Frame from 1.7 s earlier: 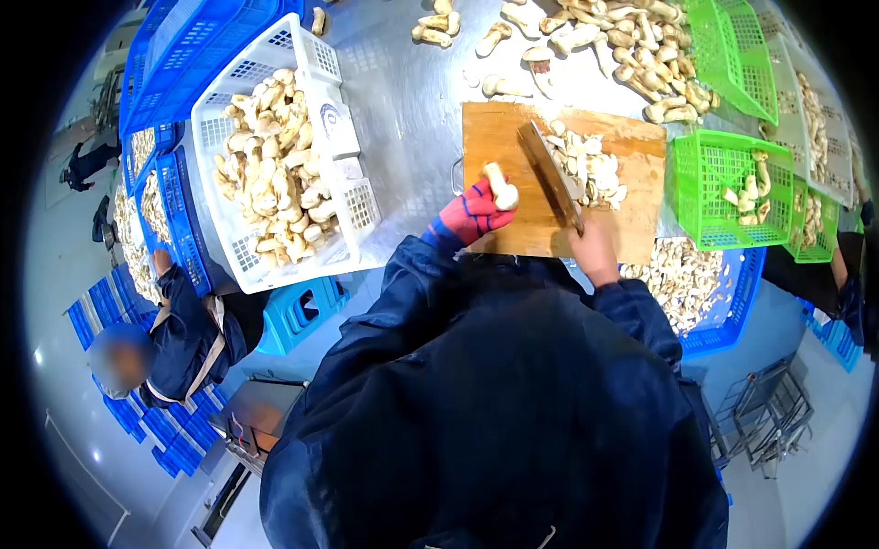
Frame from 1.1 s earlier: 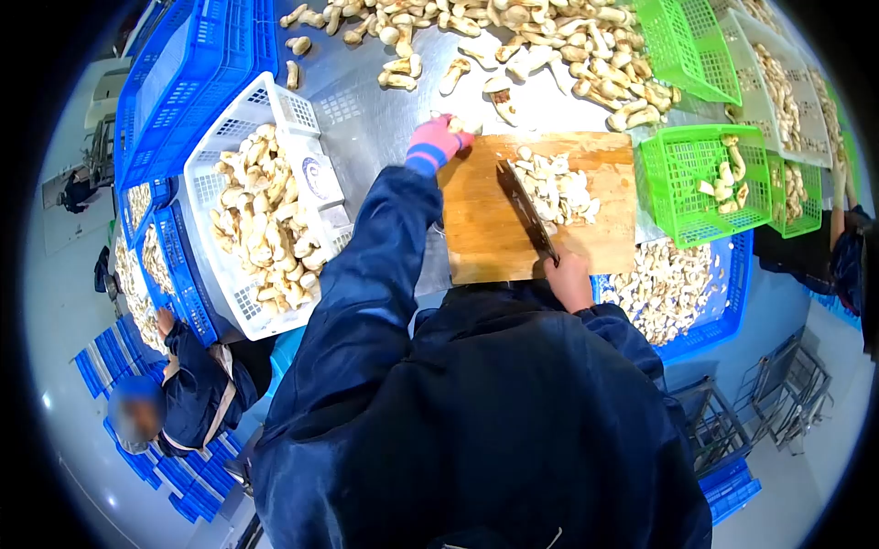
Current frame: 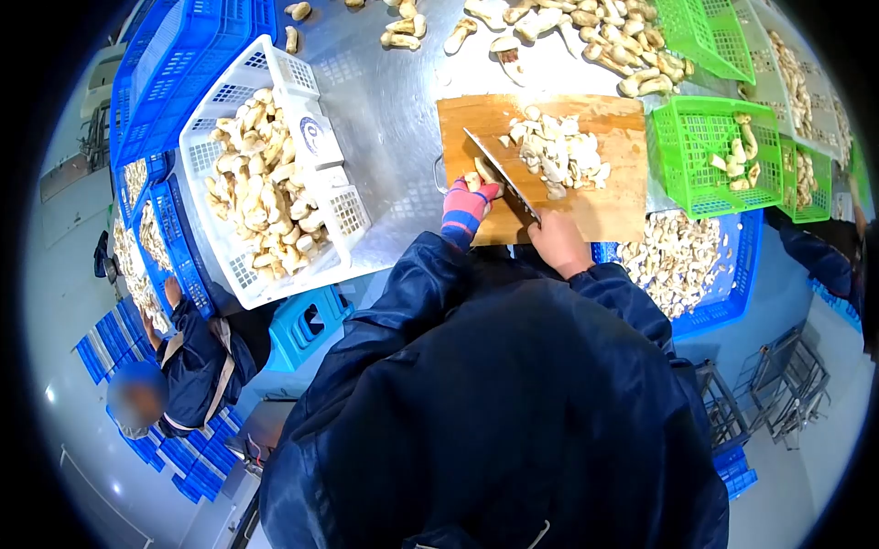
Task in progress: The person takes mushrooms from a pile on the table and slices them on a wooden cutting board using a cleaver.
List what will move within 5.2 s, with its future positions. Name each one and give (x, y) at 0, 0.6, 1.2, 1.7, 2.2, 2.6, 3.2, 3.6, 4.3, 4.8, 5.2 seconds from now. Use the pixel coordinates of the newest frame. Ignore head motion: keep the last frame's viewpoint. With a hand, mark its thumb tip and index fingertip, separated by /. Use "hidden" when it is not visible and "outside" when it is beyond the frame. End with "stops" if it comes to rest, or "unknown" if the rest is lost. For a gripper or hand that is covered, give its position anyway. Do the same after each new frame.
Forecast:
metal cleaver: (501, 173) (504, 202) (534, 166) (525, 172) (529, 164) (520, 187) (502, 177) (507, 177) (499, 153) (568, 162) (600, 173)
whole mushroom with a pale stem: (471, 181) (438, 178) (394, 176) hidden hidden hidden hidden hidden hidden hidden hidden
whole mushroom with a tan cap: (485, 170) (440, 180) (379, 196) hidden hidden hidden hidden hidden hidden hidden hidden
small whole mushroom: (400, 41) (400, 41) (400, 41) (400, 41) (462, 121) (485, 161) (481, 167) (487, 166) (484, 172) hidden hidden
left hand: (492, 187)/(482, 182) (500, 187)/(484, 178) (389, 198)/(389, 181) (381, 69)/(373, 46) (466, 130)/(458, 124) (491, 176)/(476, 164) (489, 181)/(477, 171) (494, 181)/(473, 170) (488, 184)/(473, 175) (497, 98)/(492, 78) (497, 84)/(496, 69)
right hand: (534, 224)/(538, 224) (546, 261)/(550, 256) (558, 221)/(559, 214) (555, 223)/(556, 214) (555, 221)/(557, 218) (555, 234)/(557, 234) (536, 227)/(540, 225) (542, 230)/(545, 229) (531, 206)/(534, 206) (574, 226)/(575, 231) (593, 239)/(592, 246)

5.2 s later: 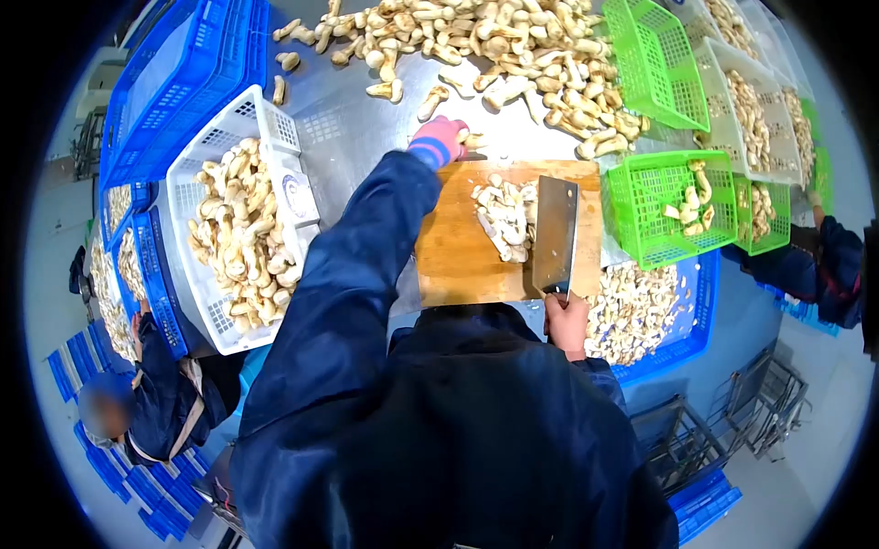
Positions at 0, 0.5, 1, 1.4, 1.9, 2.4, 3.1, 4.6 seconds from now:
metal cleaver: (555, 236) (493, 251) (491, 225) (471, 245) (477, 273) (463, 258) (475, 280) (497, 231)
small whole mushroom: hidden hidden (431, 268) (437, 257) hidden hidden hidden (255, 288)
brown-patched whole mushroom: (471, 141) (460, 244) (455, 241) (452, 246) (455, 240) (457, 242) (459, 244) (270, 261)
left hand: (464, 153)/(464, 138) (441, 249)/(441, 244) (445, 243)/(455, 249) (457, 263)/(437, 248) (462, 258)/(449, 243) (463, 261)/(446, 246) (466, 260)/(459, 252) (278, 291)/(255, 257)
right hand: (549, 297)/(548, 303) (521, 302)/(523, 300) (509, 278)/(511, 280) (499, 292)/(503, 291) (521, 322)/(525, 318) (509, 304)/(509, 296) (517, 333)/(519, 321) (523, 279)/(523, 275)

